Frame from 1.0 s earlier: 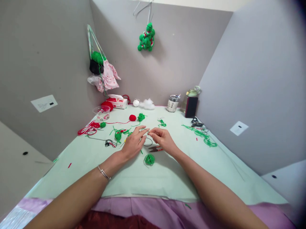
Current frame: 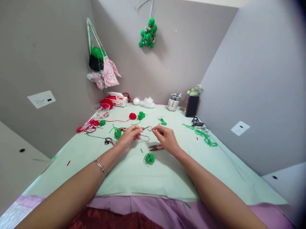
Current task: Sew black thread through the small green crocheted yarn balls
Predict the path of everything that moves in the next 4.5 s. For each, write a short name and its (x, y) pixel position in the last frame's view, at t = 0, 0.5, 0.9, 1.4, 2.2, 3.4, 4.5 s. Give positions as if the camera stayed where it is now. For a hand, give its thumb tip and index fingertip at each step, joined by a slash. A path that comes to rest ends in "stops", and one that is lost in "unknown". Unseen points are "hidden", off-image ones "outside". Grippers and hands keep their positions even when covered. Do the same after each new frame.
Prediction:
small green crocheted ball: hidden hidden hidden (133, 133) (140, 124) (144, 132) (145, 129)
needle with black thread: (147, 132) (154, 125) (157, 128) (160, 127) (164, 127) (155, 137) (151, 139)
left hand: (144, 130)/(142, 132) (143, 133)/(142, 134) (141, 129)/(140, 127) (134, 135)/(137, 132) (141, 127)/(142, 122) (143, 132)/(147, 131) (148, 133)/(145, 126)
right hand: (153, 131)/(152, 133) (168, 120)/(169, 121) (170, 116)/(172, 119) (174, 116)/(177, 118) (179, 113)/(180, 116) (157, 128)/(158, 130) (152, 137)/(152, 137)

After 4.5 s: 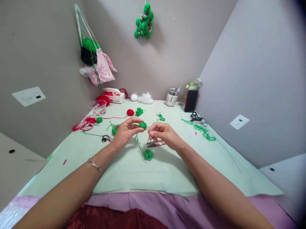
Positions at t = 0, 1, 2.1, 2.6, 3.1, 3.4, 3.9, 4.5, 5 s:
needle with black thread: (149, 135) (146, 135) (145, 139) (186, 112) (148, 135) (147, 138) (144, 138) (148, 137) (148, 136)
left hand: (145, 129)/(142, 122) (143, 128)/(138, 122) (146, 134)/(145, 129) (140, 132)/(140, 129) (146, 131)/(142, 125) (145, 134)/(145, 129) (146, 130)/(143, 125) (146, 132)/(145, 127) (141, 126)/(142, 120)
right hand: (149, 133)/(150, 133) (146, 133)/(147, 135) (147, 130)/(147, 132) (211, 98)/(213, 101) (151, 127)/(151, 128) (150, 131)/(149, 133) (146, 130)/(147, 133) (150, 127)/(149, 130) (151, 128)/(150, 130)

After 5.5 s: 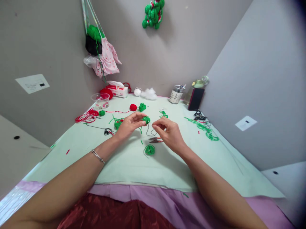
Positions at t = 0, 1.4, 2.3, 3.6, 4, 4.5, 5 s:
needle with black thread: (151, 132) (157, 124) (152, 133) (150, 131) stops
left hand: (147, 123)/(147, 117) (150, 129)/(150, 124) (147, 126)/(147, 119) (145, 121)/(145, 118) (145, 122)/(146, 118) (146, 124)/(146, 119) (146, 125)/(146, 120)
right hand: (154, 126)/(153, 129) (166, 111)/(167, 116) (156, 124)/(154, 126) (154, 126)/(151, 128) (154, 126)/(151, 129) stops

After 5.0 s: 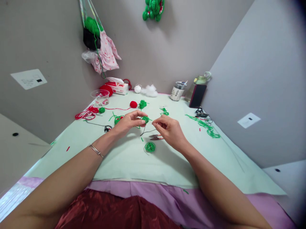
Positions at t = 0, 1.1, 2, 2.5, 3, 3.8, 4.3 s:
small green crocheted ball: (145, 120) (147, 121) (148, 127) (144, 118) (151, 123) (153, 121) (148, 120)
needle with black thread: (150, 129) (148, 131) (149, 133) (168, 123) (149, 133) (150, 132) (150, 129)
left hand: (147, 122)/(147, 117) (149, 124)/(146, 120) (151, 129)/(146, 125) (148, 122)/(139, 116) (153, 128)/(147, 123) (150, 122)/(146, 115) (149, 124)/(151, 117)
right hand: (155, 124)/(152, 127) (152, 123)/(151, 126) (159, 116)/(159, 119) (185, 104)/(184, 100) (152, 121)/(151, 127) (155, 116)/(152, 125) (150, 121)/(152, 123)

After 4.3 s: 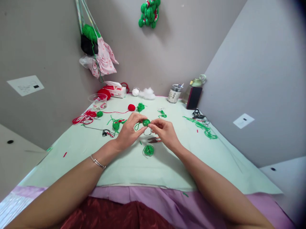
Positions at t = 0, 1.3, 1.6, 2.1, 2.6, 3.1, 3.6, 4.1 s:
small green crocheted ball: (146, 123) (143, 117) (143, 117) (132, 116) (134, 111) (142, 118) (143, 120) (145, 121)
needle with black thread: (148, 132) (149, 131) (149, 130) (177, 109) (147, 135) stops
left hand: (147, 127)/(148, 120) (143, 119)/(143, 114) (144, 120)/(143, 114) (135, 120)/(136, 114) (137, 115)/(133, 110) (144, 122)/(141, 116) (145, 123)/(142, 118) (148, 126)/(144, 121)
right hand: (148, 124)/(150, 126) (153, 121)/(153, 124) (151, 123)/(151, 126) (193, 100)/(192, 102) (165, 146)/(163, 146) (148, 127)/(148, 129) (149, 127)/(148, 129) (148, 125)/(151, 127)

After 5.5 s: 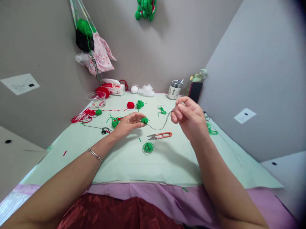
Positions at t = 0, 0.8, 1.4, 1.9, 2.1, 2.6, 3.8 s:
needle with black thread: (164, 125) (186, 109) (155, 128) (149, 131) (150, 128) (149, 129) (147, 131)
left hand: (145, 125)/(145, 118) (141, 125)/(140, 119) (145, 124)/(144, 116) (149, 126)/(147, 120) (146, 123)/(143, 115) (144, 121)/(141, 112) (147, 123)/(145, 116)
right hand: (180, 103)/(179, 105) (215, 91)/(211, 96) (157, 117)/(157, 120) (149, 122)/(150, 125) (153, 117)/(155, 120) (152, 118)/(151, 120) (149, 123)/(150, 126)

